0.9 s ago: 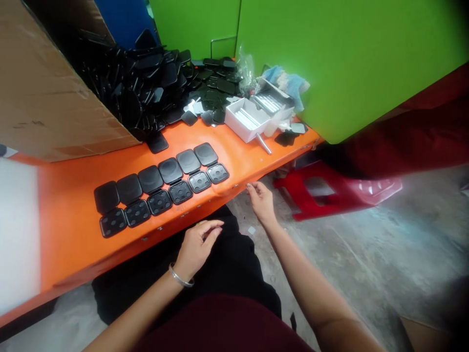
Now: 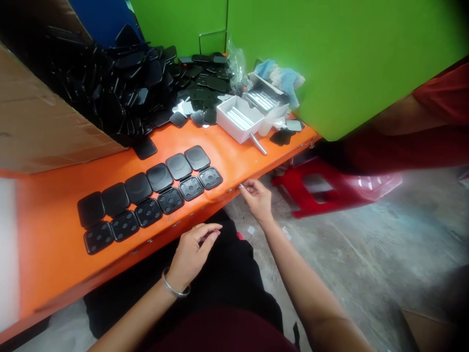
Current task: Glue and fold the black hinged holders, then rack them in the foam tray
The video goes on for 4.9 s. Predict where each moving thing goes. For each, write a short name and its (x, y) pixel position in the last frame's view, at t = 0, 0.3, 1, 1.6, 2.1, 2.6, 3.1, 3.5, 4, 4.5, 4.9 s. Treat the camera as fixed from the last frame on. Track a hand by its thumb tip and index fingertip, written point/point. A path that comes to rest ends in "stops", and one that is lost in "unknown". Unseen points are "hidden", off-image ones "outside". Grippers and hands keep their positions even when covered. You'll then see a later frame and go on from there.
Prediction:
silver rod of stacked magnets: (243, 187) (243, 188) (245, 191) (245, 191) (245, 190) (244, 191) (210, 232) (197, 251) (180, 267) (177, 272) (183, 285)
left hand: (218, 234)/(224, 228) (223, 228)/(229, 222) (225, 230)/(232, 226) (215, 236)/(222, 232) (222, 233)/(229, 229) (209, 238)/(215, 232) (197, 247)/(203, 238) (188, 253)/(193, 247) (175, 258)/(185, 253) (176, 270)/(179, 285) (184, 282)/(184, 296)
right hand: (240, 186)/(243, 185) (239, 185)/(244, 185) (239, 187)/(243, 186) (238, 186)/(243, 188) (238, 187)/(244, 188) (244, 193)/(247, 191) (207, 231)/(212, 232) (194, 251)/(199, 248) (183, 263)/(187, 253) (178, 274)/(182, 265) (183, 296)/(189, 277)

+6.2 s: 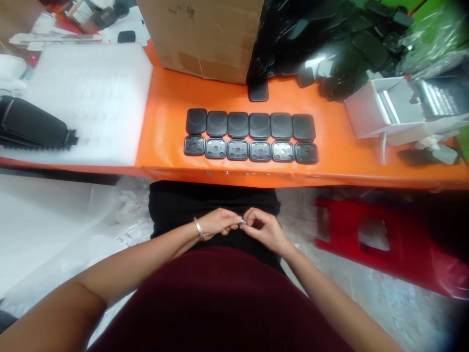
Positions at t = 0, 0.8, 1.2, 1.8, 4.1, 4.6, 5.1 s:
silver rod of stacked magnets: (242, 222) (231, 201) (226, 205) (233, 204) (187, 135) (183, 139) (184, 145)
left hand: (246, 220)/(238, 229) (236, 195)/(233, 207) (233, 196)/(229, 208) (240, 196)/(245, 196) (197, 114)/(195, 108) (192, 134)/(190, 121) (186, 134)/(187, 124)
right hand: (242, 227)/(249, 228) (271, 185)/(271, 186) (266, 174)/(267, 177) (251, 199)/(246, 204) (181, 139)/(183, 137) (174, 149)/(182, 146) (184, 151)/(184, 150)

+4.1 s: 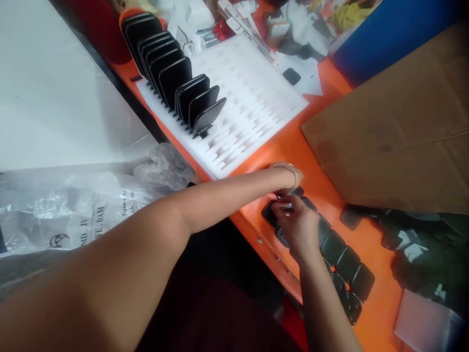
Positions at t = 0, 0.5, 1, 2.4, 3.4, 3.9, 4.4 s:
silver rod of stacked magnets: (284, 206) (287, 216) (274, 210) (281, 222) (285, 225) (285, 225) (290, 222)
left hand: (299, 188)/(303, 185) (282, 200)/(292, 192) (280, 199)/(289, 195) (284, 200)/(289, 190) (285, 201)/(290, 192) stops
right hand: (277, 204)/(277, 201) (271, 214)/(274, 213) (269, 214)/(269, 212) (279, 224)/(280, 223) (277, 220)/(279, 219) (280, 227)/(277, 224) (281, 222)/(283, 220)

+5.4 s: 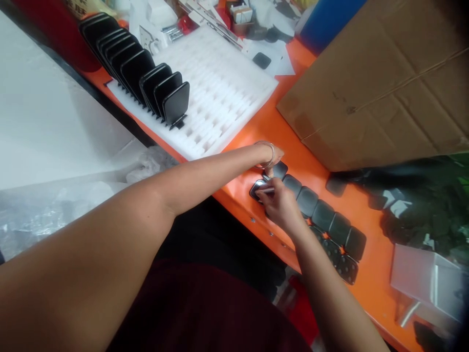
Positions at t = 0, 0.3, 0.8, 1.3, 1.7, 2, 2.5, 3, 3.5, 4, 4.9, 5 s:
silver rod of stacked magnets: (266, 191) (260, 191) (259, 191) (280, 199) (266, 190) (268, 192) (268, 195) (281, 191) (273, 191) (279, 192) (275, 196) (279, 195)
right hand: (260, 192)/(261, 189) (258, 195)/(256, 192) (258, 193)/(256, 191) (270, 199)/(273, 198) (264, 193)/(263, 188) (265, 195)/(263, 191) (263, 196)/(262, 195) (275, 191)/(277, 192) (273, 194)/(271, 190) (276, 192)/(272, 193) (269, 200)/(268, 200) (270, 201)/(268, 199)

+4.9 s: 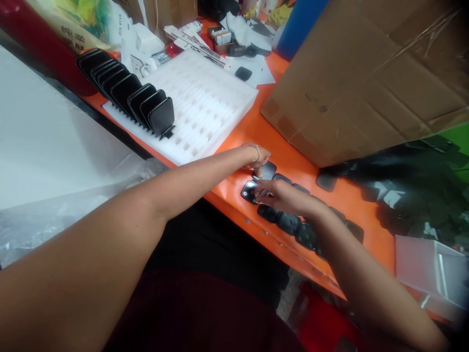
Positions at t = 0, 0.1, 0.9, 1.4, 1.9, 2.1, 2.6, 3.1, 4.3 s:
silver rod of stacked magnets: (264, 195) (267, 193) hidden hidden hidden (258, 199) (291, 199) (279, 201) (262, 205)
right hand: (259, 199)/(258, 199) (259, 200)/(257, 198) (263, 203)/(250, 204) (262, 203)/(256, 203) (261, 202)/(256, 200) (259, 203)/(255, 200) (280, 202)/(289, 199) (269, 202)/(273, 200) (256, 207)/(256, 206)

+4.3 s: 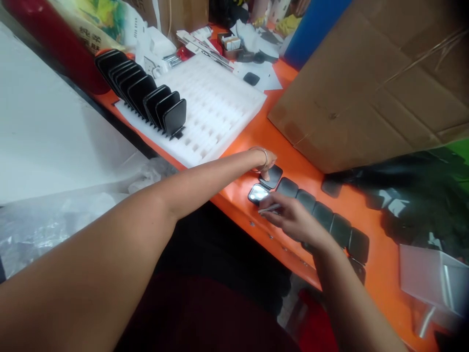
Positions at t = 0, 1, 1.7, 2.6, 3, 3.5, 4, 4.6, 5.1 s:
silver rod of stacked magnets: (269, 208) (252, 190) (259, 200) (269, 191) (261, 192) (262, 195) (306, 209) (311, 230) (284, 207)
black hinged holder: (265, 185) (265, 185) (265, 185) (265, 185) (265, 185) (265, 185) (259, 184) (251, 168) (251, 168)
black hinged holder: (283, 196) (283, 196) (283, 196) (283, 196) (283, 196) (283, 196) (283, 196) (293, 204) (282, 195)
left hand: (267, 182)/(268, 174) (248, 199)/(255, 194) (248, 201)/(254, 194) (248, 211)/(255, 201) (249, 217)/(255, 203) (250, 215)/(253, 205) (251, 218)/(254, 203) (272, 225)/(287, 200) (264, 217)/(279, 195)
right hand: (263, 210)/(263, 209) (260, 203)/(252, 200) (260, 204)/(257, 203) (267, 192)/(269, 191) (265, 195)/(261, 192) (263, 194)/(262, 194) (300, 209)/(303, 207) (307, 228)/(304, 226) (284, 205)/(280, 204)

